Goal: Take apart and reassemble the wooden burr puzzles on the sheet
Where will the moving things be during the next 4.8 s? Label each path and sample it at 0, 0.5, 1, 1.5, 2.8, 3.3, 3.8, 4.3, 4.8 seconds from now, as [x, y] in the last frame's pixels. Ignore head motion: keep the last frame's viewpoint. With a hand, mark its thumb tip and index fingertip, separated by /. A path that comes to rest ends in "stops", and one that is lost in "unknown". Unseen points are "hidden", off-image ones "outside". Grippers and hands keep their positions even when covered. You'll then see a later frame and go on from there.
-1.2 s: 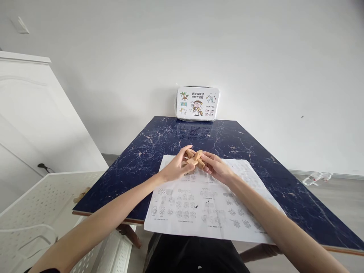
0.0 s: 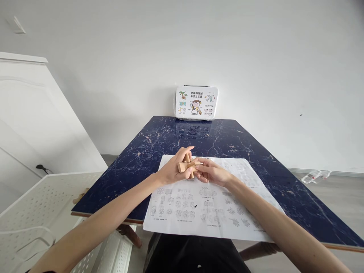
darker wooden burr puzzle: [188, 165] [188, 168] [189, 162] [189, 161] [233, 152] stops
left hand: [192, 170]/[196, 148] [193, 173]/[198, 151] [196, 177]/[194, 146] [196, 172]/[196, 149] [194, 166]/[192, 153] [195, 175]/[190, 154] [192, 170]/[188, 153] [191, 169]/[191, 150] [192, 167]/[190, 147]
right hand: [196, 167]/[193, 169] [196, 168]/[193, 169] [198, 163]/[195, 164] [197, 163]/[194, 164] [212, 148]/[215, 152] [198, 155]/[200, 161] [194, 161]/[195, 159] [199, 165]/[197, 161] [200, 159]/[200, 155]

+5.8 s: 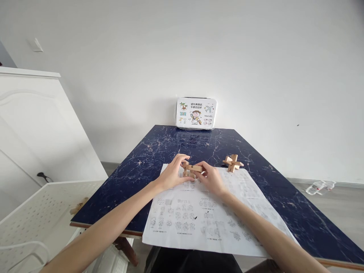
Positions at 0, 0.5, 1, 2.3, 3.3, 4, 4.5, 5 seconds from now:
lighter wooden burr puzzle: [191, 170] [191, 170] [190, 168] [192, 167] [197, 165] [193, 164] stops
left hand: [195, 180]/[191, 158] [194, 178]/[191, 159] [195, 180]/[191, 158] [187, 160]/[187, 180] [194, 171]/[192, 178] [191, 164]/[189, 171] [193, 168]/[192, 173] [194, 172]/[193, 172]
right hand: [195, 171]/[195, 170] [194, 174]/[192, 169] [194, 169]/[192, 163] [193, 172]/[190, 169] [202, 164]/[202, 155] [196, 166]/[194, 163] [196, 166]/[197, 160] [197, 163]/[192, 165]

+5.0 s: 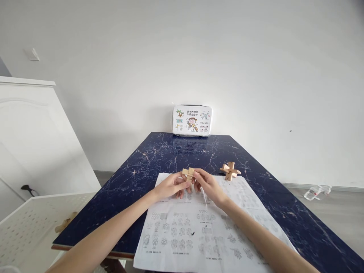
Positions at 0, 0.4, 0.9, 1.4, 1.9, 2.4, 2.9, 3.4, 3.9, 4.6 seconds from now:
lighter wooden burr puzzle: [189, 174] [189, 175] [186, 177] [179, 168] [178, 166] [179, 167] [180, 170] [180, 169] [179, 167] [182, 171]
notched wooden puzzle piece: hidden hidden hidden [189, 183] [190, 178] [187, 182] [187, 176] [188, 177] [190, 171] [190, 176]
left hand: [192, 183]/[191, 182] [193, 186]/[191, 177] [193, 190]/[191, 173] [186, 174]/[180, 161] [185, 174]/[179, 160] [186, 176]/[180, 161] [187, 180]/[184, 164] [187, 180]/[182, 161] [185, 177]/[180, 159] [188, 182]/[184, 163]
right hand: [195, 173]/[190, 175] [195, 172]/[191, 179] [192, 172]/[190, 178] [187, 190]/[187, 178] [189, 186]/[188, 170] [189, 177]/[190, 179] [191, 175]/[183, 178] [191, 179]/[187, 172] [199, 168]/[188, 169] [198, 170]/[190, 171]

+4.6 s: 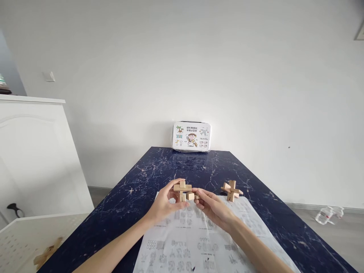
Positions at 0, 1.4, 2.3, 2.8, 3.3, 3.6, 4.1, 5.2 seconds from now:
lighter wooden burr puzzle: [183, 190] [185, 193] [188, 201] [189, 203] [189, 199] [190, 202] [188, 196] [224, 195]
left hand: [189, 204]/[185, 181] [192, 207]/[187, 184] [192, 215]/[192, 192] [194, 220]/[194, 194] [195, 216]/[193, 189] [196, 216]/[194, 191] [196, 213]/[192, 188] [191, 210]/[191, 207]
right hand: [199, 190]/[192, 191] [198, 199]/[193, 192] [192, 206]/[188, 196] [194, 208]/[189, 199] [197, 197]/[186, 198] [193, 200]/[185, 197] [195, 196]/[191, 195] [194, 197]/[197, 206]

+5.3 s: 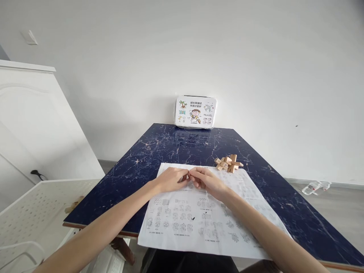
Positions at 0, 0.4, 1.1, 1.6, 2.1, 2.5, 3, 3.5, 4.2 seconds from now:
left hand: [189, 179]/[188, 180] [189, 180]/[187, 183] [188, 180]/[185, 183] [189, 180]/[184, 184] [188, 180]/[184, 184] [187, 181]/[183, 184] [187, 180]/[188, 181] [181, 168]/[181, 170] [162, 152]/[159, 146]
right hand: [190, 169]/[194, 178] [189, 171]/[194, 180] [189, 172]/[193, 181] [189, 173]/[194, 181] [189, 172]/[194, 181] [190, 171]/[194, 180] [212, 154]/[205, 171] [238, 145]/[226, 161] [238, 152]/[235, 151]

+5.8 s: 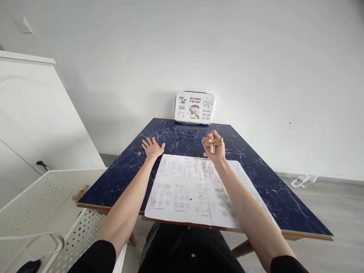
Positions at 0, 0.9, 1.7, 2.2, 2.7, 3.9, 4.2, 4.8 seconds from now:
darker wooden burr puzzle: [213, 143] [199, 149] [197, 148] [195, 152] [192, 151] [193, 150] [193, 150] [190, 146]
left hand: [164, 144]/[152, 138] [204, 151]/[205, 135] [200, 150]/[197, 153] [192, 144]/[194, 149] [188, 144]/[185, 156] [186, 145]/[185, 152] [186, 146]/[186, 152] [182, 141]/[183, 148]
right hand: [214, 131]/[212, 135] [196, 144]/[195, 144] [197, 143]/[196, 141] [195, 144]/[192, 142] [193, 144]/[189, 147] [195, 140]/[188, 144] [196, 140]/[188, 142] [194, 139]/[190, 135]

